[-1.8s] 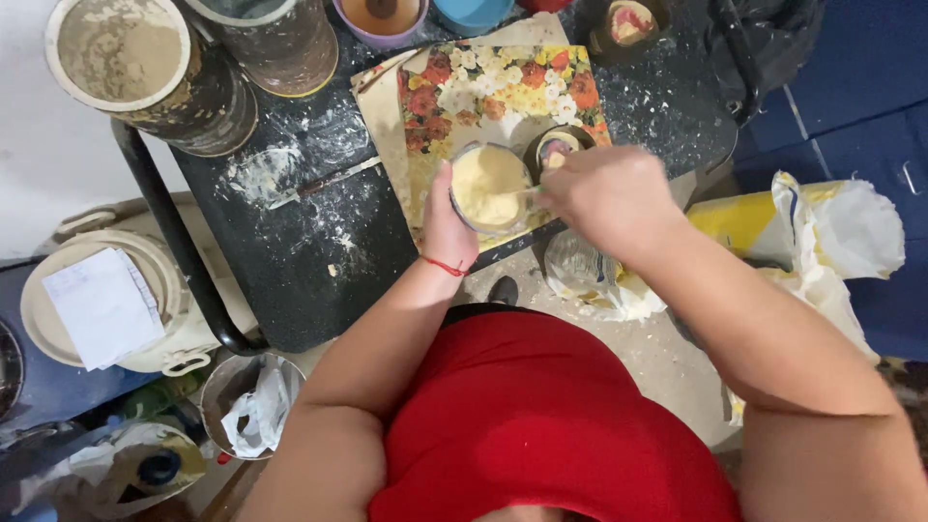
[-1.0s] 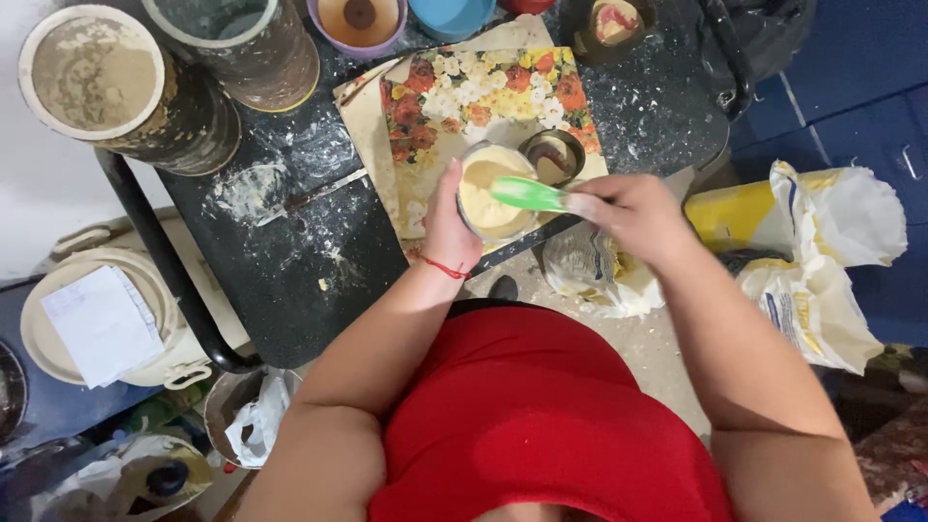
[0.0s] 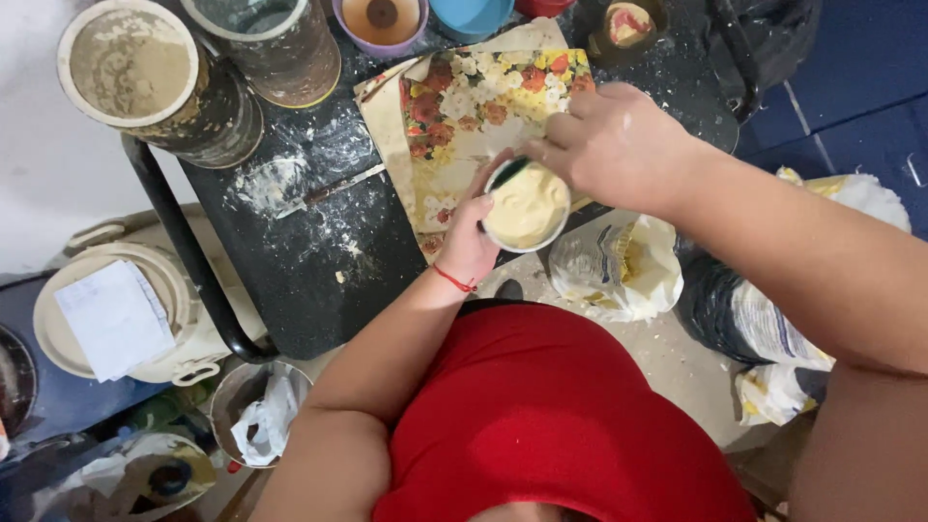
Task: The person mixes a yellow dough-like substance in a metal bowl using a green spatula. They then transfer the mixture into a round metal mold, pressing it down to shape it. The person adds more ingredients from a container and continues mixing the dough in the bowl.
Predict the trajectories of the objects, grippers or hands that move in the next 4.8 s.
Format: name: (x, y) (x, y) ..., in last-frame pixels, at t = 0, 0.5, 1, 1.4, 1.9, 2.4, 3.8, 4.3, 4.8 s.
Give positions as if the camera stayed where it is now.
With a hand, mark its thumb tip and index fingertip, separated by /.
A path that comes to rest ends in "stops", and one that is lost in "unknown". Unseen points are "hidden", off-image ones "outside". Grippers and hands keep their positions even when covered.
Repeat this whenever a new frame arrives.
metal mixing bowl: (525, 204) (501, 186) (510, 184) (520, 168) (528, 153) (545, 159) (524, 174) (533, 156) (538, 161)
green spatula: (515, 167) (538, 197) (534, 202) (549, 185) (567, 166) (584, 146) (551, 146) (607, 139) (653, 147)
left hand: (493, 201)/(513, 154) (473, 169)/(472, 152) (469, 162)/(489, 140) (479, 147)/(494, 127) (484, 137)/(498, 116) (505, 142)/(514, 121) (483, 146)/(505, 134) (482, 140)/(508, 118) (494, 145)/(513, 127)
right hand: (552, 151)/(532, 149) (555, 214)/(584, 212) (560, 191)/(577, 212) (577, 156)/(597, 176) (601, 144)/(612, 163) (630, 127)/(645, 146) (582, 138)/(598, 152) (637, 137)/(633, 120) (689, 145)/(674, 138)

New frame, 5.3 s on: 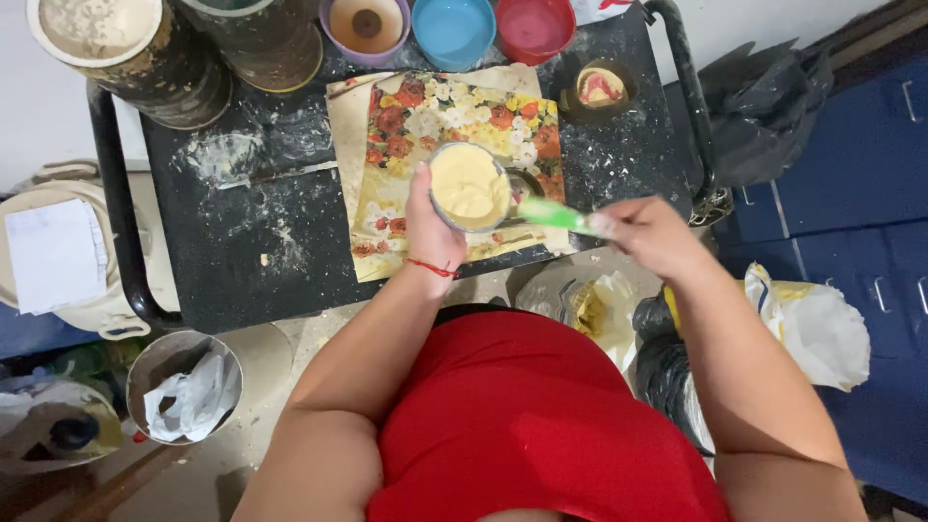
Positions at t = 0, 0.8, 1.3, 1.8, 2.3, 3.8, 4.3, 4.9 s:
metal mixing bowl: (468, 187) (519, 216) (493, 182) (486, 181) (496, 186) (496, 188) (511, 200) (488, 179)
green spatula: (571, 219) (504, 176) (512, 181) (515, 199) (523, 172) (597, 206) (536, 161) (520, 170)
left hand: (421, 166)/(448, 153) (483, 185)/(515, 181) (444, 163)/(468, 147) (445, 154)/(461, 135) (454, 166)/(473, 147) (457, 156)/(479, 140) (495, 177)/(498, 154) (461, 156)/(466, 137)
right hand: (601, 230)/(587, 226) (544, 146)/(525, 146) (528, 173)/(547, 194) (545, 192)/(560, 214) (556, 172)/(563, 187) (624, 219)/(611, 216) (565, 163)/(559, 155) (544, 166)/(547, 166)

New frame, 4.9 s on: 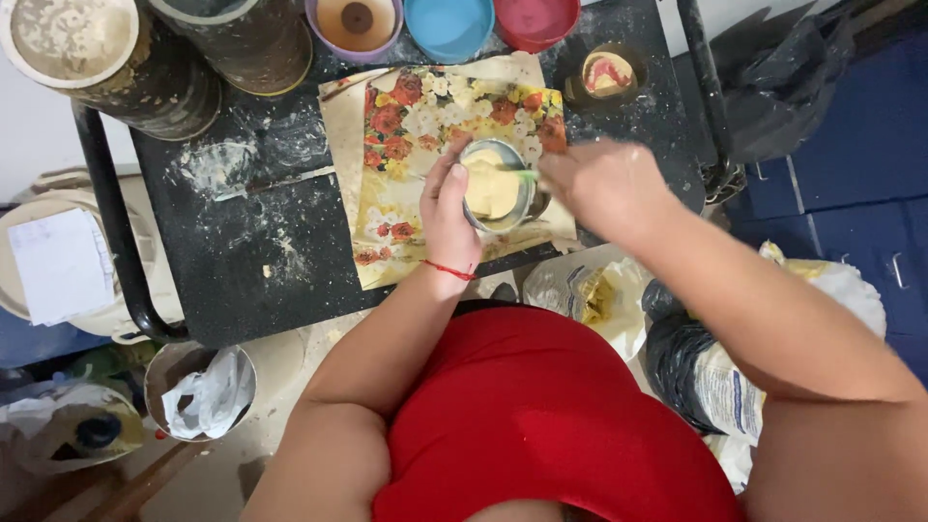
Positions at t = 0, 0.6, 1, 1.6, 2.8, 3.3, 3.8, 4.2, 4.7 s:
metal mixing bowl: (493, 186) (478, 178) (444, 174) (485, 180) (470, 176) (482, 181) (447, 162) (446, 160) (497, 186)
green spatula: (526, 175) (542, 195) (548, 196) (519, 189) (554, 187) (501, 222) (557, 191) (552, 195) (515, 207)
left hand: (464, 163)/(469, 141) (426, 166)/(451, 145) (382, 168)/(414, 154) (452, 152)/(458, 132) (423, 153)/(450, 137) (433, 154)/(458, 142) (395, 145)/(420, 129) (380, 154)/(415, 130) (466, 170)/(476, 143)
right hand: (552, 171)/(555, 170) (555, 204)/(552, 225) (568, 209)/(565, 193) (534, 198)/(527, 184) (577, 202)/(572, 185) (518, 235)/(512, 224) (572, 205)/(569, 196) (573, 206)/(568, 196) (544, 217)/(534, 210)

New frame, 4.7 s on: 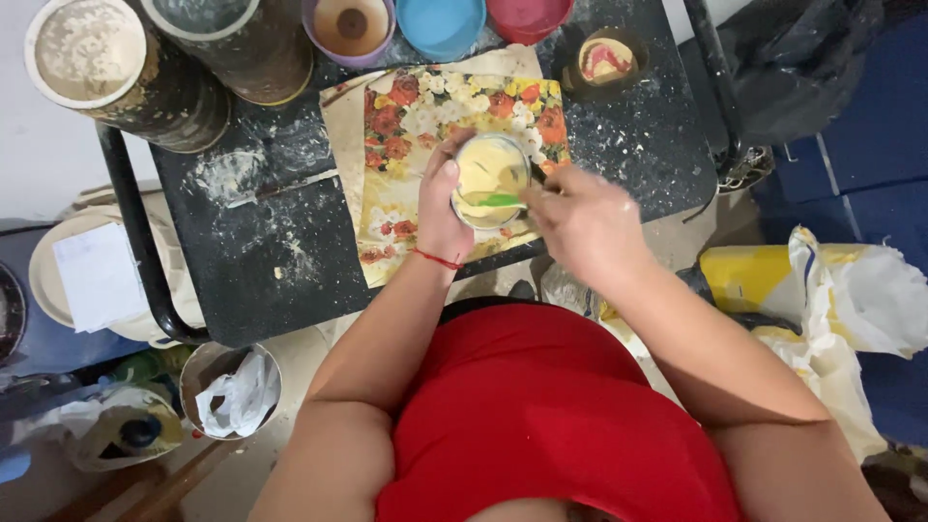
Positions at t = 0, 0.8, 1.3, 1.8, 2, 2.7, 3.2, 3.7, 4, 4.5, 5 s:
metal mixing bowl: (490, 180) (486, 179) (437, 156) (442, 166) (446, 167) (494, 174) (485, 181) (512, 194) (529, 184) (506, 162) (511, 159)
green spatula: (508, 200) (513, 209) (549, 184) (541, 190) (542, 185) (523, 170) (537, 195) (541, 150) (557, 140) (523, 175) (510, 186)
left hand: (457, 166)/(467, 139) (478, 172)/(470, 140) (385, 146)/(399, 127) (387, 154)/(404, 130) (390, 155)/(409, 131) (462, 144)/(470, 131) (454, 144)/(473, 135) (523, 185)/(514, 145) (510, 171)/(513, 138) (481, 153)/(493, 106) (474, 132)/(498, 105)
right hand: (538, 208)/(527, 201) (524, 233)/(517, 212) (569, 194)/(556, 187) (564, 198)/(549, 190) (561, 194)/(549, 191) (546, 183)/(534, 169) (565, 204)/(550, 194) (576, 145)/(566, 128) (588, 139)/(586, 134) (562, 203)/(557, 187) (551, 218)/(539, 195)

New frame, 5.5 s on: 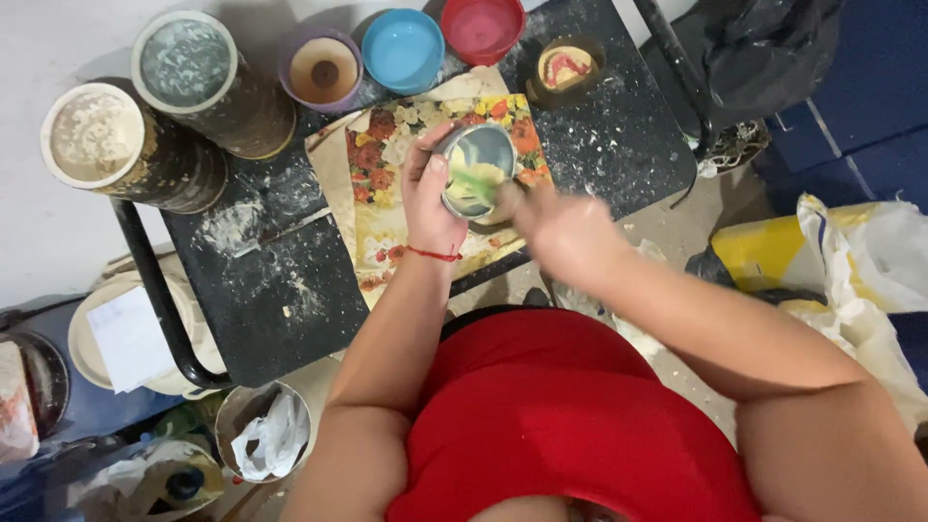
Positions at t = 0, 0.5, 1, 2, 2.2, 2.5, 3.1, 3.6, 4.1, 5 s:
metal mixing bowl: (477, 171) (476, 172) (483, 187) (425, 186) (448, 189) (449, 193) (432, 186) (425, 215) (312, 258) (297, 247)
green spatula: (487, 187) (486, 196) (513, 177) (506, 183) (494, 186) (512, 169) (521, 206) (457, 220) (352, 235) (267, 253)
left hand: (439, 158)/(438, 147) (447, 164)/(445, 139) (452, 173)/(451, 142) (376, 169)/(397, 156) (397, 171)/(418, 157) (454, 183)/(435, 169) (400, 186)/(401, 160) (377, 206)/(398, 190) (273, 270)/(278, 251) (416, 276)/(415, 258)
right hand: (522, 210)/(522, 208) (530, 215)/(509, 194) (541, 200)/(533, 176) (531, 191)/(511, 171) (523, 194)/(500, 179) (555, 178)/(539, 157) (545, 219)/(530, 222) (494, 220)/(465, 212) (365, 250)/(355, 254) (531, 160)/(535, 149)

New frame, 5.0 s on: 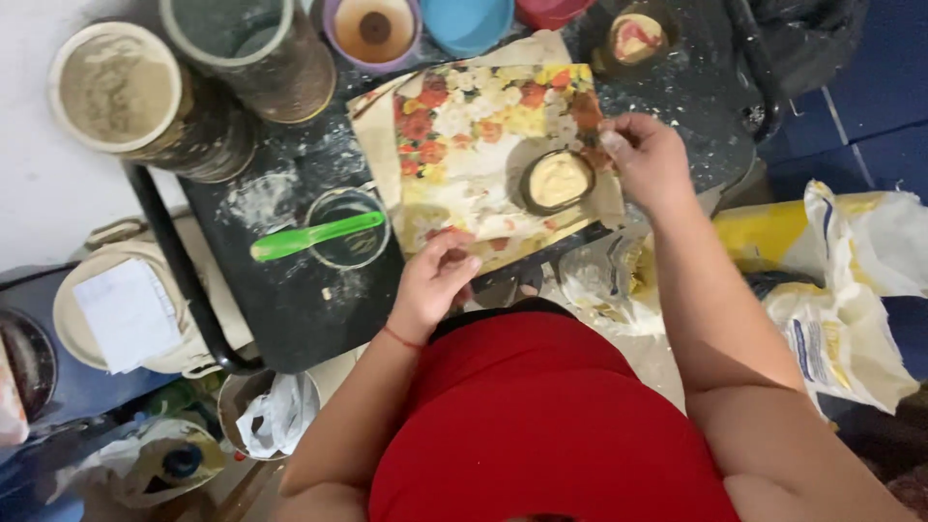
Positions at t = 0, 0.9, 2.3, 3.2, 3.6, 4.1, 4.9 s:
left hand: (476, 262)/(472, 243) (524, 188)/(513, 185) (519, 189)/(502, 184) (532, 188)/(501, 184) (526, 190)/(507, 185) (523, 187)/(508, 182) (527, 186)/(516, 184)
right hand: (604, 141)/(608, 129) (587, 177)/(580, 178) (596, 175)/(588, 177) (596, 166)/(587, 166) stops

